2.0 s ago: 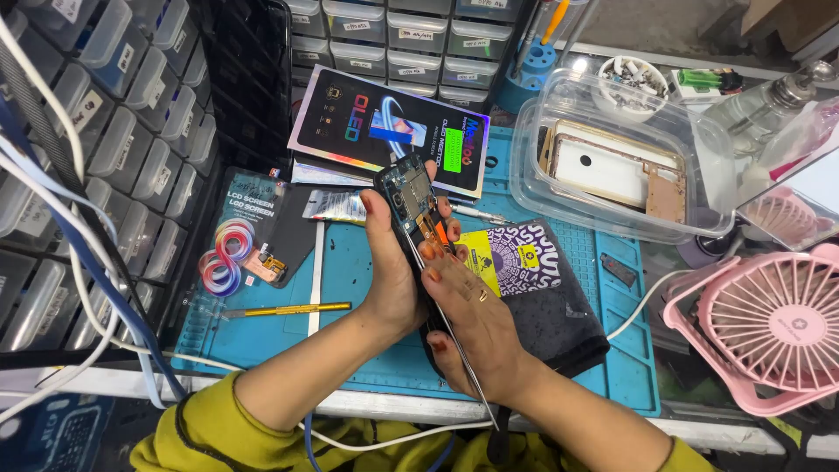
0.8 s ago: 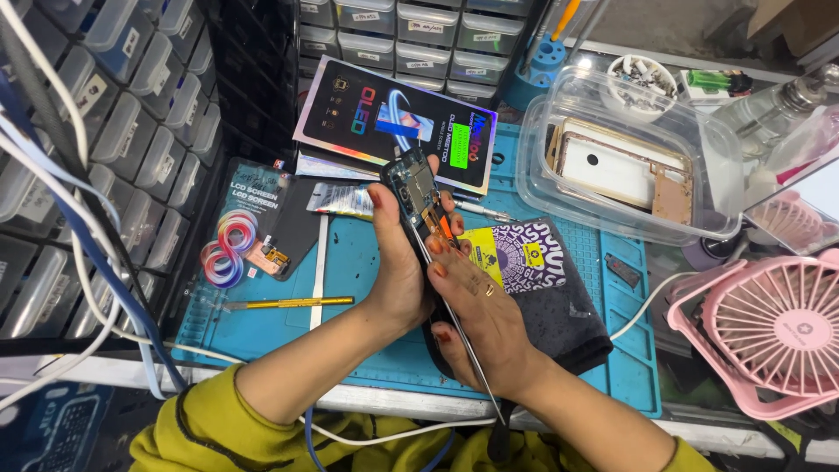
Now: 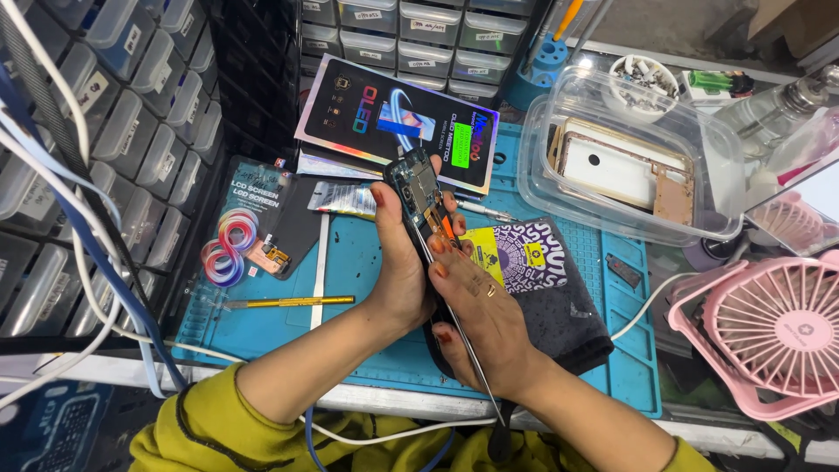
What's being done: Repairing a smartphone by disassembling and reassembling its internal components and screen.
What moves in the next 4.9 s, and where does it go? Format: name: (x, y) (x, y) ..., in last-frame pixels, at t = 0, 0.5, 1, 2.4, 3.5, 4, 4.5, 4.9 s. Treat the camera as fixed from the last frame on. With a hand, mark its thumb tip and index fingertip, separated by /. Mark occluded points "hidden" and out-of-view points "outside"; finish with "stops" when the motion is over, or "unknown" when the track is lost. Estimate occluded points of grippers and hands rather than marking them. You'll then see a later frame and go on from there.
smartphone with Meetoo screen: (430, 229) (430, 229) (452, 270) (464, 221) (455, 256) (457, 263) (458, 265) (458, 275)
metal tweezers: (464, 336) (465, 335) (576, 284) (550, 273) (511, 344) (496, 351) (494, 353) (625, 247)
left hand: (367, 187)/(438, 155) (369, 188)/(438, 156) (384, 175)/(469, 197) (433, 171)/(449, 174) (450, 209)/(443, 186) (446, 222)/(443, 191) (450, 218)/(445, 190) (454, 230)/(445, 201)
right hand: (444, 327)/(433, 275) (445, 327)/(435, 276) (580, 272)/(538, 210) (476, 265)/(523, 234) (491, 327)/(503, 286) (479, 333)/(483, 296) (473, 334)/(480, 299) (589, 248)/(583, 194)

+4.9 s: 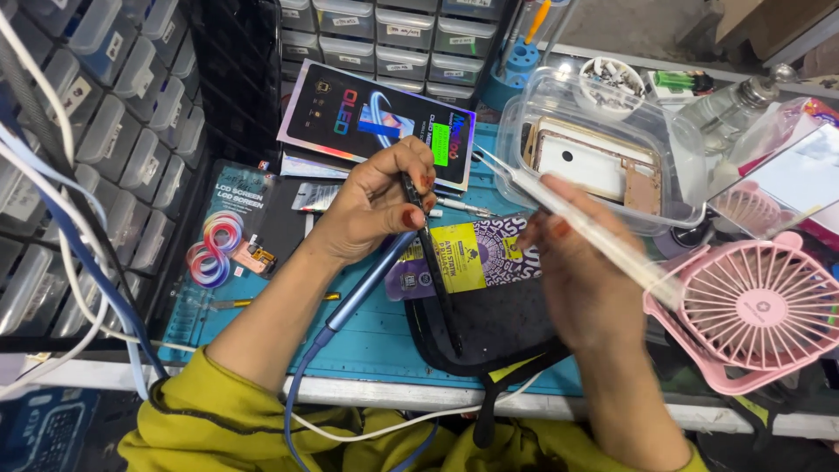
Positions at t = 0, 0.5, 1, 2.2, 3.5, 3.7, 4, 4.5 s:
smartphone with Meetoo screen: (431, 262) (427, 269) (430, 263) (353, 148) stops
metal tweezers: (583, 229) (533, 185) (706, 209) hidden (562, 297) stops
gold craft knife: (246, 303) (246, 303) (246, 303) (246, 303) (522, 217) (523, 221) (488, 217) (517, 216)
left hand: (425, 219)/(416, 192) (419, 221)/(412, 196) (424, 216)/(415, 194) (246, 78)/(262, 88) (240, 79)/(255, 84) (235, 78)/(254, 83) (232, 78)/(250, 87) (224, 83)/(250, 84)
right hand: (551, 231)/(546, 182) (522, 189)/(510, 183) (659, 186)/(660, 142) (493, 267)/(479, 247) (563, 225)/(557, 215) (566, 227)/(557, 215) (513, 236)/(509, 224) (473, 293)/(491, 232)

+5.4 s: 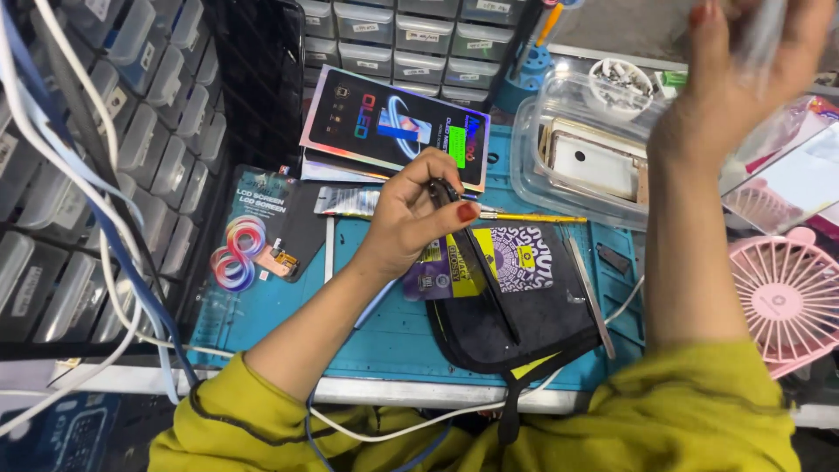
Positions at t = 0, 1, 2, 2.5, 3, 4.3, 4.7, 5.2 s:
smartphone with Meetoo screen: (478, 262) (458, 269) (461, 269) (464, 268) (466, 266) (485, 264) (482, 238) (505, 234)
silver scalpel: hidden (509, 347) (508, 342) (516, 337) (519, 338) (555, 317) (544, 309) (607, 311)
left hand: (471, 208)/(454, 193) (457, 242)/(449, 225) (460, 239)/(452, 223) (463, 238)/(455, 220) (466, 235)/(458, 221) (496, 221)/(485, 196) (492, 199)/(472, 152) (447, 167)/(418, 105)

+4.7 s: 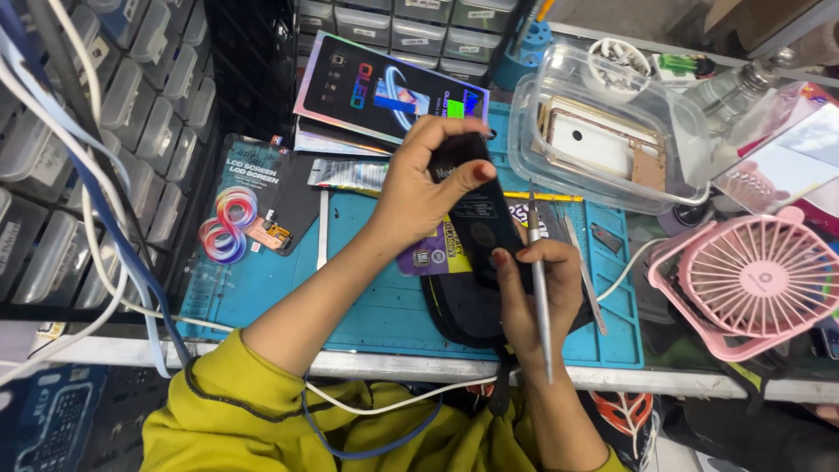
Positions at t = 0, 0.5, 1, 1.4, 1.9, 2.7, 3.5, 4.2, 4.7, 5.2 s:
smartphone with Meetoo screen: (480, 210) (504, 205) (515, 221) (541, 257) (559, 265) (579, 264) (569, 279) (576, 277) (584, 215) (522, 148)
silver scalpel: (540, 282) (604, 282) (614, 300) (607, 330) (618, 348) (640, 347) (635, 350) (647, 357) (733, 345) (740, 240)
white charging cable: hidden hidden hidden hidden outside outside outside outside (563, 413) (534, 259)
left hand: (493, 168)/(472, 120) (447, 134)/(417, 71) (417, 120)/(413, 58) outside outside (237, 419)/(221, 407) (37, 377)/(17, 381) outside (605, 254)/(602, 246) (551, 172)/(564, 158)
right hand: (503, 257)/(527, 257) (545, 255)/(571, 232) (552, 272)/(579, 247) (555, 303)/(593, 287) (576, 320)/(610, 305) (594, 323)/(636, 310) (587, 327)/(628, 314) (599, 330)/(635, 312) (695, 280)/(727, 284) (760, 172)/(728, 190)

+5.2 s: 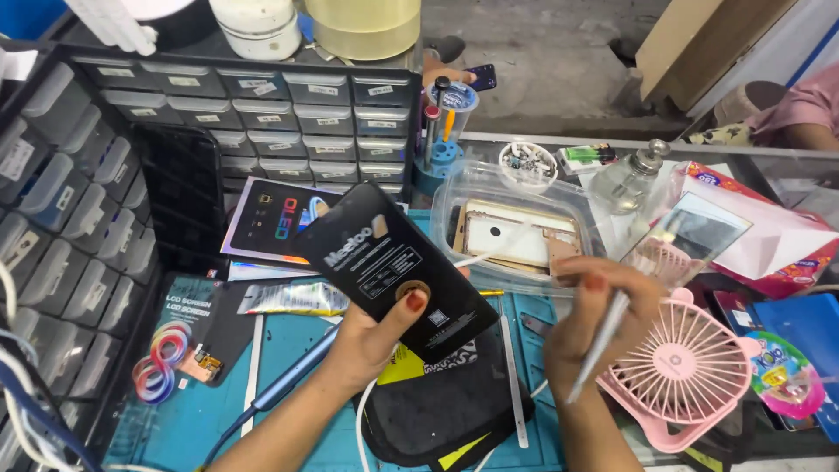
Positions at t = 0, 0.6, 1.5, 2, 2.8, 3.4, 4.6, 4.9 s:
smartphone with Meetoo screen: (396, 273) (375, 250) (364, 251) (355, 248) (340, 240) (335, 240) (388, 259) (436, 225)
silver scalpel: (600, 338) (553, 317) (496, 346) (491, 345) (488, 342) (483, 341) (488, 334) (514, 327)
white charging cable: (364, 400) (437, 389) (420, 384) (419, 385) (420, 389) (416, 396) (420, 449) (440, 447)
left hand: (423, 292)/(438, 275) (373, 247)/(401, 249) (387, 280)/(393, 244) (390, 284)/(391, 240) (398, 285)/(376, 226) (401, 284)/(388, 233) (403, 313)/(409, 286) (82, 255)/outside
right hand: (597, 277)/(587, 289) (540, 268)/(527, 251) (461, 320)/(456, 319) (458, 309)/(448, 327) (451, 303)/(444, 324) (443, 299)/(436, 321) (433, 313)/(425, 298) (460, 295)/(451, 276)

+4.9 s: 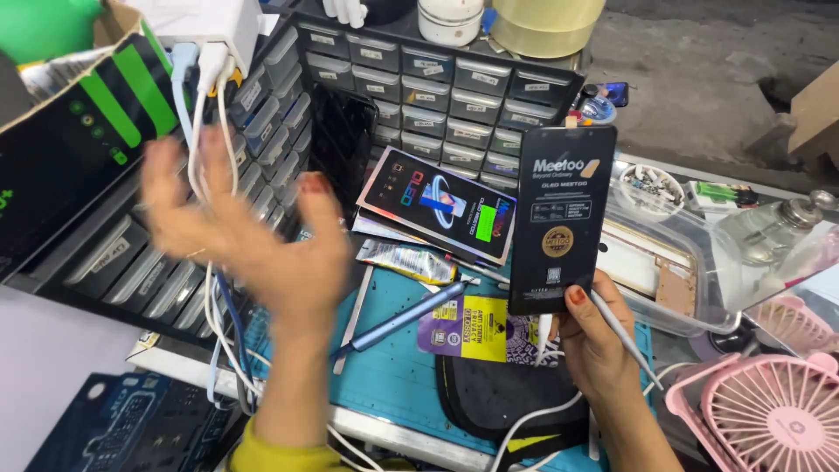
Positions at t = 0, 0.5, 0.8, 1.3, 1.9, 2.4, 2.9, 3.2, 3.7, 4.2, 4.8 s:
smartphone with Meetoo screen: (561, 220) (571, 216) (577, 215) (579, 215) (580, 216) (584, 216) (591, 213) (576, 216) (567, 218) (561, 220) (559, 224)
silver scalpel: (620, 334) (633, 331) (640, 332) (645, 334) (651, 337) (654, 337) (663, 340) (654, 341) (645, 334) (639, 335) (630, 337)
white charging cable: (535, 414) (554, 421) (557, 425) (566, 430) (574, 432) (575, 431) (586, 433) (583, 436) (576, 433) stops
bunch of blue and white cables: (210, 131) (263, 136) (316, 103) (309, 121) (332, 80) (349, 100) (352, 110) (332, 113) (287, 112) (302, 102) (304, 139)
white USB charging hub: (203, 26) (199, 25) (220, 22) (226, 25) outside (204, 6) (216, 32) (222, 38) (200, 33) (209, 34) (213, 25)
left hand: (313, 170)/(181, 162) (272, 166)/(238, 115) (328, 133)/(303, 84) (283, 71)/(315, 94) outside outside/(320, 1) (292, 26)/(321, 37) (288, 27)/(324, 59) (283, 86)/(296, 78) (303, 81)/(316, 82) (562, 255)/(557, 225)
right hand: (572, 290)/(562, 272) (587, 286)/(576, 265) (595, 283)/(582, 264) (596, 288)/(583, 260) (599, 290)/(584, 261) (603, 290)/(589, 259) (612, 292)/(595, 257) (601, 293)/(587, 267) (592, 291)/(578, 262) (587, 291)/(575, 263) (581, 294)/(569, 274)

